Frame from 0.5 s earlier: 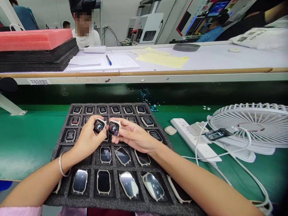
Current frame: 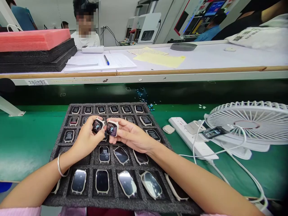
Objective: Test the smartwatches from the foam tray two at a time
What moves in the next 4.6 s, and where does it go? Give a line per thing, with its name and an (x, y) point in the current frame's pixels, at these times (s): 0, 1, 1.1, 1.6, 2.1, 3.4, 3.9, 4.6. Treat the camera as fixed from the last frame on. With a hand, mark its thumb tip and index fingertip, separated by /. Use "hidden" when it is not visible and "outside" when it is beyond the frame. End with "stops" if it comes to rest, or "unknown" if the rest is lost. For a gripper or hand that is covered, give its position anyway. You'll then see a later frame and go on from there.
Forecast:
silver smartwatch: (97, 126) (98, 126) (98, 126) (98, 126) (98, 126) (103, 127) stops
silver smartwatch: (112, 128) (112, 129) (112, 129) (113, 128) (113, 129) (117, 125) stops
right hand: (116, 131)/(108, 121) (117, 131)/(108, 121) (117, 131)/(108, 121) (117, 131)/(109, 121) (116, 131)/(108, 122) (116, 128)/(113, 119) (115, 129)/(113, 120) (116, 127)/(115, 120)

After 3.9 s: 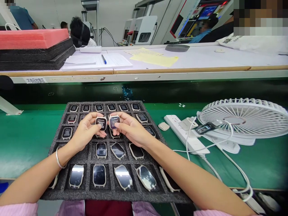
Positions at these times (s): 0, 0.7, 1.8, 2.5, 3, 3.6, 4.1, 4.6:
silver smartwatch: (101, 124) (102, 124) (102, 124) (113, 150) (96, 130) (100, 121) stops
left hand: (105, 126)/(102, 118) (103, 121)/(102, 118) (103, 123)/(102, 118) (118, 170)/(121, 130) (107, 140)/(99, 112) (104, 125)/(101, 114) stops

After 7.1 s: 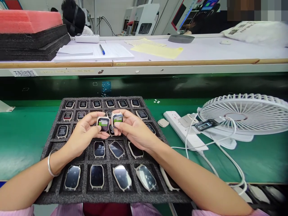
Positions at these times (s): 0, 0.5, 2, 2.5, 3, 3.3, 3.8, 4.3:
silver smartwatch: (103, 124) (102, 124) outside hidden hidden (90, 79) (97, 124) (99, 123)
silver smartwatch: (117, 120) (116, 120) outside hidden hidden (122, 74) (113, 121) (114, 122)
left hand: (104, 126)/(104, 115) (103, 127)/(103, 116) (102, 24)/outside unknown
right hand: (113, 124)/(112, 114) (113, 126)/(112, 114) (123, 20)/outside unknown

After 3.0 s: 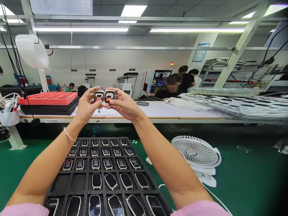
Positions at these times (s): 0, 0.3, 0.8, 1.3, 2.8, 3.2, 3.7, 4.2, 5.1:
silver smartwatch: (99, 97) (98, 127) (98, 149) (99, 151) (97, 152) (99, 153) (96, 155) (62, 176) (62, 179)
silver smartwatch: (109, 97) (107, 126) (107, 148) (107, 148) (107, 149) (107, 150) (108, 152) (85, 174) (79, 179)
left hand: (104, 102)/(100, 89) (103, 133)/(100, 119) (103, 151)/(100, 142) (102, 153)/(100, 145) (100, 155)/(97, 145) (101, 157)/(99, 146) (101, 157)/(99, 150) (65, 181)/(67, 168) (101, 178)/(98, 175)
right hand: (109, 102)/(107, 91) (109, 133)/(106, 120) (108, 150)/(104, 143) (107, 152)/(104, 146) (108, 156)/(106, 147) (108, 158)/(106, 148) (109, 154)/(106, 150) (86, 186)/(82, 172) (111, 177)/(114, 176)

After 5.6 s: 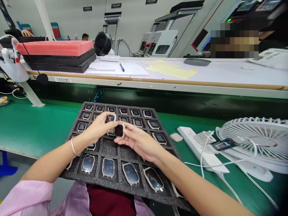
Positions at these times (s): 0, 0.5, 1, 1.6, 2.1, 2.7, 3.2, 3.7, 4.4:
silver smartwatch: (110, 119) (111, 123) (111, 124) (112, 124) (112, 124) (112, 124) (112, 124) (112, 124) (117, 122)
silver smartwatch: (119, 130) (122, 126) (125, 125) (126, 125) (126, 124) (126, 125) (126, 125) (126, 125) (132, 123)
left hand: (119, 123)/(116, 116) (115, 128)/(116, 118) (115, 128)/(116, 117) (117, 129)/(116, 119) (118, 128)/(117, 118) (117, 129)/(117, 118) (117, 128)/(116, 118) (117, 129)/(117, 119) (118, 120)/(116, 116)
right hand: (120, 128)/(115, 122) (123, 130)/(117, 121) (127, 128)/(119, 120) (128, 130)/(120, 121) (128, 130)/(120, 121) (128, 130)/(120, 121) (128, 130)/(119, 121) (128, 130)/(120, 121) (131, 120)/(127, 119)

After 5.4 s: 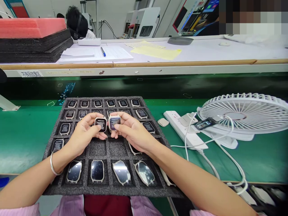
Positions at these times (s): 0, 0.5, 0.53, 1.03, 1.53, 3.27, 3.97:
silver smartwatch: (101, 125) (101, 124) (101, 124) (102, 127) (101, 126) (104, 167) (100, 121)
left hand: (104, 127)/(103, 118) (102, 130)/(103, 118) (103, 131)/(103, 118) (102, 124)/(104, 120) (103, 126)/(104, 119) (114, 189)/(125, 125) (105, 125)/(101, 110)
right hand: (112, 127)/(110, 116) (112, 131)/(110, 116) (112, 131)/(110, 116) (111, 124)/(111, 118) (112, 128)/(111, 118) (122, 132)/(115, 110) (116, 116)/(112, 112)

